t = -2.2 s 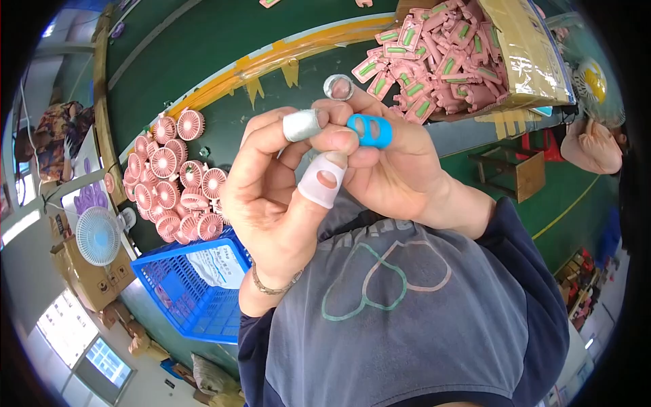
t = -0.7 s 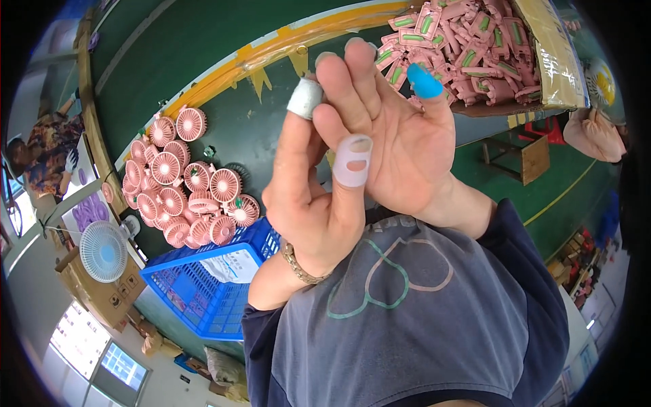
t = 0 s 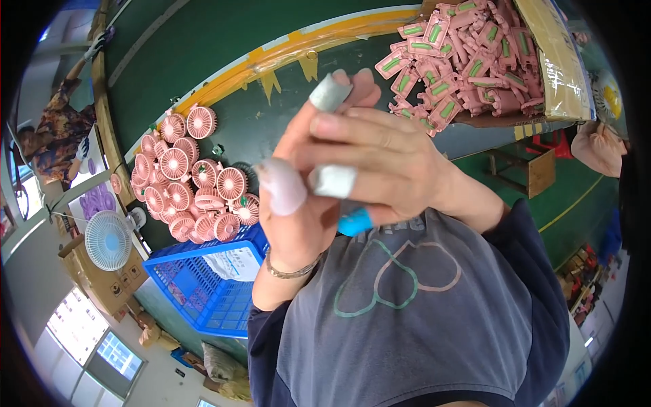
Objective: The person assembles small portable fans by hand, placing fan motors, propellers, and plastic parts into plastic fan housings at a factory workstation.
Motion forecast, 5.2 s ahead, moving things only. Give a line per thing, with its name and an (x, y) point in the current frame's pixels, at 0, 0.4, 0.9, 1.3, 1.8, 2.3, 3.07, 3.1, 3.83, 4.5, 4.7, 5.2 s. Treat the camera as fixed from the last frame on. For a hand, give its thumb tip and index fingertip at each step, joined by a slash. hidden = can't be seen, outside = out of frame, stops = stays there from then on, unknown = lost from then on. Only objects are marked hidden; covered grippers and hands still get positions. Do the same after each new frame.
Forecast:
pink fan head with circuit board: hidden hidden hidden hidden (179, 132) (198, 124) (261, 103) (266, 112) (305, 100) (305, 95) (317, 82) (326, 84)
pink handle shell with battery: hidden hidden hidden hidden hidden (383, 80) (365, 85) (366, 89) (356, 170) (347, 166) (345, 159) (341, 164)
left hand: (276, 169)/(329, 79) (369, 246)/(333, 143) (363, 263)/(335, 188) (343, 205)/(328, 164) (179, 115)/(162, 113) (263, 113)/(249, 98) (243, 99)/(230, 87) (249, 102)/(235, 87) (318, 142)/(315, 112) (315, 142)/(307, 126) (312, 133)/(306, 118) (306, 130)/(293, 112)
right hand: (348, 218)/(321, 173) (355, 200)/(335, 206) (350, 223)/(333, 222) (351, 203)/(333, 203) (410, 80)/(414, 54) (370, 87)/(363, 69) (372, 79)/(362, 69) (369, 78)/(359, 69) (351, 113)/(339, 122) (330, 107)/(327, 126) (330, 96)/(322, 113) (327, 100)/(325, 115)

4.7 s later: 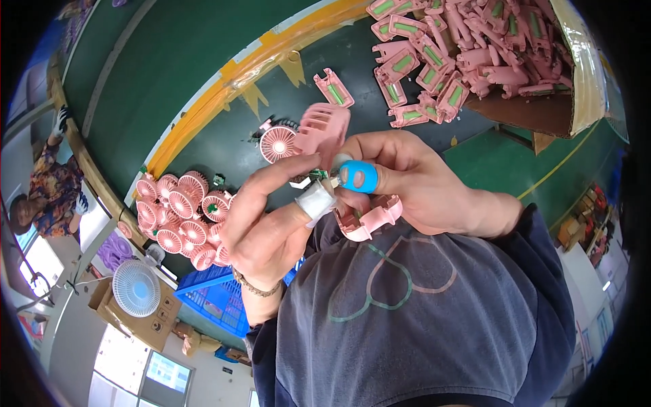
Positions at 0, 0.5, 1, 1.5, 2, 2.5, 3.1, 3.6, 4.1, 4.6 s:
pink fan head with circuit board: (321, 132) (335, 140) (317, 167) (200, 22) (223, 8) outside stops
pink fan head with circuit board: (279, 144) (279, 144) (279, 144) (279, 144) (286, 146) (315, 178) (395, 238) (365, 177) outside outside
pink handle shell with battery: (367, 214) (367, 232) (364, 233) (218, 21) hidden hidden outside stops
pink handle shell with battery: (334, 90) (334, 90) (334, 90) (326, 91) (330, 106) (375, 236) (461, 320) (452, 264) outside outside
left hand: (330, 203)/(321, 192) (325, 212)/(304, 187) (332, 218)/(317, 205) (219, 35)/(212, 26) (261, 139)/(248, 140) (307, 202)/(289, 174) (389, 287)/(376, 256) (380, 236)/(376, 219) outside (217, 152)/(193, 157)
right hand: (347, 171)/(340, 188) (347, 184)/(346, 201) (342, 196)/(339, 213) (334, 82)/(343, 77) (340, 101)/(333, 98) (375, 194)/(370, 189) (429, 265)/(424, 258) (406, 212)/(400, 213) (403, 63)/(406, 32) (405, 43)/(396, 26)

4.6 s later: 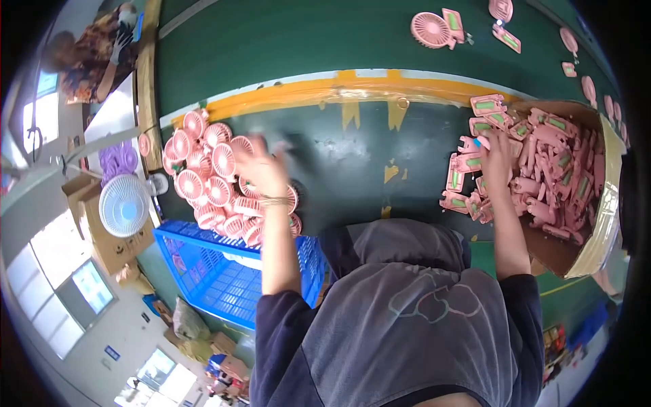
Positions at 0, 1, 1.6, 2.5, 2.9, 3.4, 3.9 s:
pink fan head with circuit board: hidden (336, 168) (339, 174) (433, 240) (416, 253) (385, 156) (355, 21)
pink handle shell with battery: (480, 140) (409, 167) (413, 166) (431, 287) (468, 234) (411, 130) (375, 32)
left hand: (284, 142)/(261, 132) (320, 155)/(294, 153) (318, 165)/(307, 163) (423, 302)/(425, 277) (423, 295)/(422, 277) (383, 135)/(383, 122) (334, 85)/(329, 71)
right hand: (482, 145)/(484, 129) (416, 181)/(406, 168) (421, 167)/(420, 160) (453, 282)/(461, 283) (449, 276)/(461, 276) (456, 167)/(465, 148) (464, 174)/(473, 165)

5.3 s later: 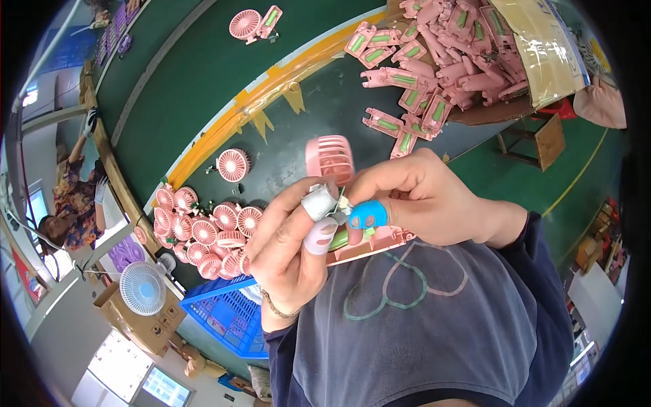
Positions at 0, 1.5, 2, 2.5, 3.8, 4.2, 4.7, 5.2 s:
pink fan head with circuit board: (233, 165) (233, 165) (229, 168) (257, 188) (312, 176) (249, 116) hidden hidden
pink handle shell with battery: (392, 78) (394, 81) (336, 142) (340, 216) (372, 239) (268, 90) hidden hidden
pink handle shell with battery: (384, 123) (384, 123) (384, 123) (384, 123) (384, 123) (382, 124) (387, 121) (369, 117)
left hand: (328, 218)/(323, 191) (196, 118)/(190, 115) (209, 168)/(204, 171) (242, 214)/(233, 186) (333, 243)/(324, 220) (238, 98)/(238, 91) (221, 178)/(212, 172) (230, 192)/(219, 189)
right hand: (359, 213)/(346, 210) (403, 78)/(398, 70) (340, 133)/(328, 127) (320, 185)/(325, 185) (335, 219)/(344, 222) (392, 133)/(390, 116) (402, 127)/(395, 117) (373, 121)/(366, 114)

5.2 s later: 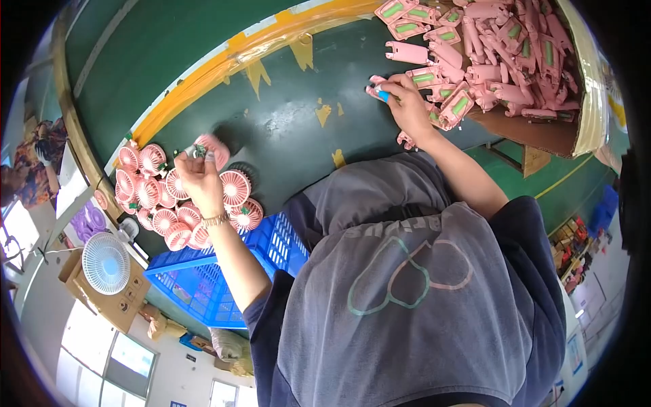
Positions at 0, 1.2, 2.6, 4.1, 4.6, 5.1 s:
pink fan head with circuit board: (210, 153) (395, 151) hidden hidden hidden hidden
pink fan head with circuit board: hidden hidden (282, 146) (423, 187) (404, 227) (366, 172)
pink handle shell with battery: (381, 89) (434, 155) hidden hidden hidden hidden
pink handle shell with battery: hidden hidden (411, 101) (424, 250) (463, 154) (393, 100)
left hand: (210, 152)/(197, 148) (391, 217)/(382, 176) (298, 164)/(296, 143) (387, 232)/(380, 209) (381, 227)/(377, 190) (337, 129)/(337, 111)
right hand: (388, 94)/(383, 85) (430, 204)/(436, 183) (420, 110)/(411, 100) (430, 223)/(427, 216) (415, 224)/(430, 210) (366, 159)/(367, 134)

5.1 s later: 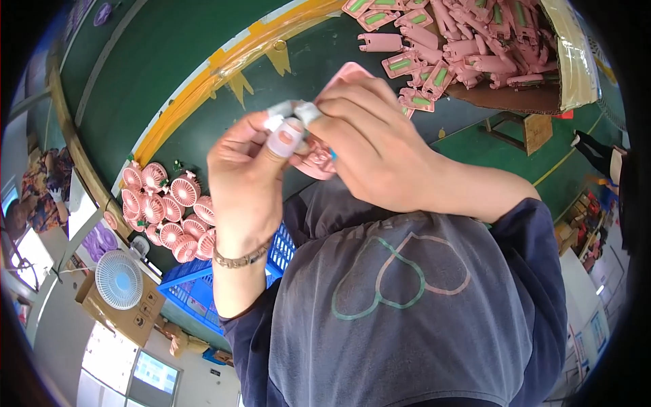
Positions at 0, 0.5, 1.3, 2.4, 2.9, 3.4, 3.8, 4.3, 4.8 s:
pink fan head with circuit board: (317, 158) (189, 26) hidden outside hidden hidden hidden hidden hidden
pink fan head with circuit board: (205, 210) (205, 210) (230, 126) (299, 153) (296, 133) hidden hidden hidden hidden
pink fan head with circuit board: hidden hidden hidden hidden hidden (199, 210) (203, 204) (249, 152) (269, 155)
pink handle shell with battery: (401, 64) (400, 68) (344, 101) (383, 259) (318, 176) hidden hidden hidden hidden
pink handle shell with battery: hidden hidden hidden hidden hidden (374, 43) (358, 72) (330, 78) (339, 78)
left hand: (290, 123)/(292, 107) (238, 28)/(236, 14) (199, 159)/(191, 157) (343, 258)/(322, 243) (286, 166)/(276, 153) (261, 79)/(256, 67) (227, 188)/(201, 186) (292, 157)/(293, 142) (258, 143)/(254, 141)
right hand: (328, 149)/(320, 123) (404, 50)/(410, 41) (353, 89)/(345, 84) (369, 226)/(356, 229) (304, 143)/(302, 142) (386, 48)/(376, 31) (368, 63)/(355, 53) (334, 88)/(322, 68) (350, 89)/(338, 71)

